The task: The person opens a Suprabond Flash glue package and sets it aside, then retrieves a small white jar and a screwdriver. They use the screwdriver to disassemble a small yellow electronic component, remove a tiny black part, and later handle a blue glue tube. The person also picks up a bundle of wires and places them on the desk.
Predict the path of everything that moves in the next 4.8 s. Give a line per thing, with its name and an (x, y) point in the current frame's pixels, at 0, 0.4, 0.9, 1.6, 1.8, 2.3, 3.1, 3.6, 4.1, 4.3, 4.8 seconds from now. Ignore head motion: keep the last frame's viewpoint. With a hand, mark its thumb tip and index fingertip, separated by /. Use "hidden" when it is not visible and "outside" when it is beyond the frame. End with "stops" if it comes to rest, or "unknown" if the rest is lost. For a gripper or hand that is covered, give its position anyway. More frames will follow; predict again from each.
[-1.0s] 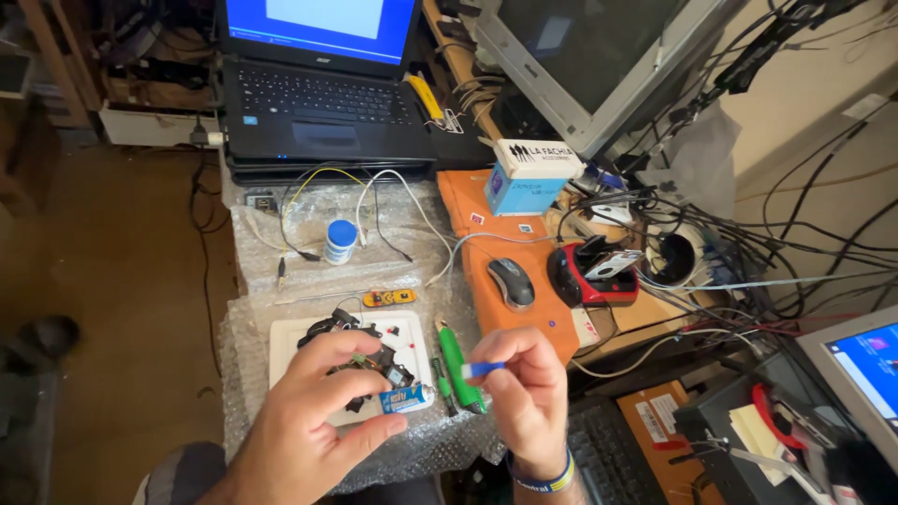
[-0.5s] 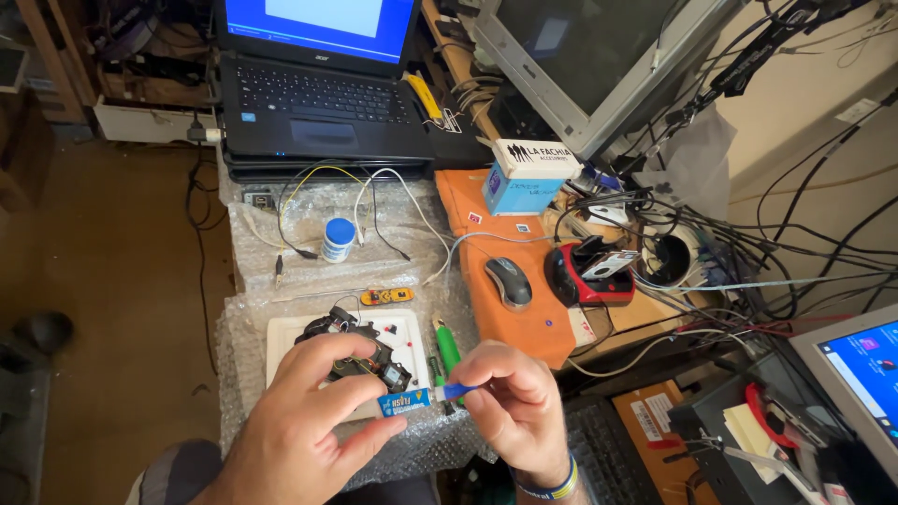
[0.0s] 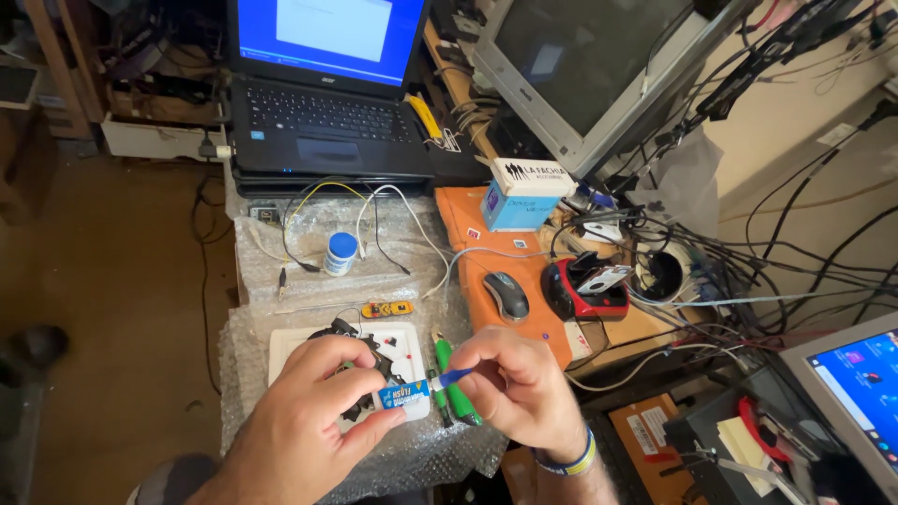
blue glue tube: (406, 394) (389, 396) (382, 393) (382, 391) (383, 394) (383, 386) (389, 384) (394, 389) (393, 389) (394, 394) (391, 397)
dark blue glue cap: (455, 377) (439, 383) (432, 387) (432, 386) (431, 386) (439, 382) (440, 378) (445, 378) (442, 381) stops
left hand: (403, 409)/(379, 398) (400, 410)/(407, 383) (405, 403)/(404, 388) (401, 402)/(400, 381) (401, 405)/(397, 387) (342, 363)/(369, 407) (363, 379)/(360, 407) (379, 409)/(362, 387) (368, 387)/(363, 413) (370, 400)/(368, 417) (372, 417)/(361, 388)
right hand: (462, 380)/(459, 369) (442, 384)/(441, 378) (430, 397)/(426, 377) (420, 397)/(423, 383) (419, 393)/(424, 387) (422, 394)/(426, 372) (423, 390)/(427, 368) (435, 388)/(434, 377) (426, 396)/(431, 374) stops

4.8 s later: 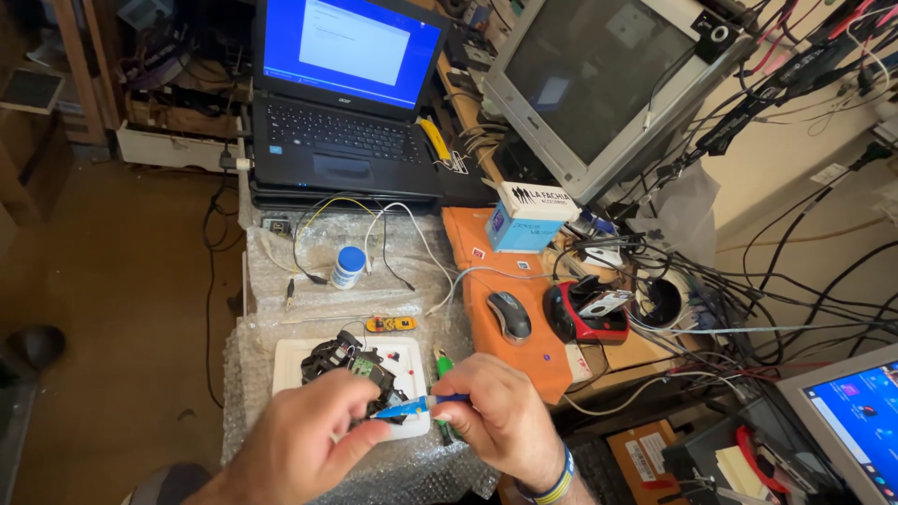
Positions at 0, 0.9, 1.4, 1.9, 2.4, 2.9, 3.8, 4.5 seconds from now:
blue glue tube: (401, 410) (405, 407) (404, 409) (398, 410) (407, 404) (392, 414) (367, 420) (401, 429)
dark blue glue cap: (452, 398) (453, 397) (452, 396) (423, 401) (425, 395) (431, 395) (478, 396) (471, 409)
left hand: (383, 429)/(373, 400) (389, 423)/(374, 419) (392, 426)/(378, 406) (411, 406)/(405, 403) (413, 400)/(402, 409) (415, 410)/(413, 405) (388, 426)/(411, 415) (405, 439)/(421, 417)
right hand: (438, 414)/(439, 389) (440, 409)/(442, 393) (438, 407)/(440, 396) (433, 405)/(449, 404) (432, 384)/(446, 390) (430, 400)/(429, 389) (481, 410)/(495, 399) (471, 420)/(487, 411)

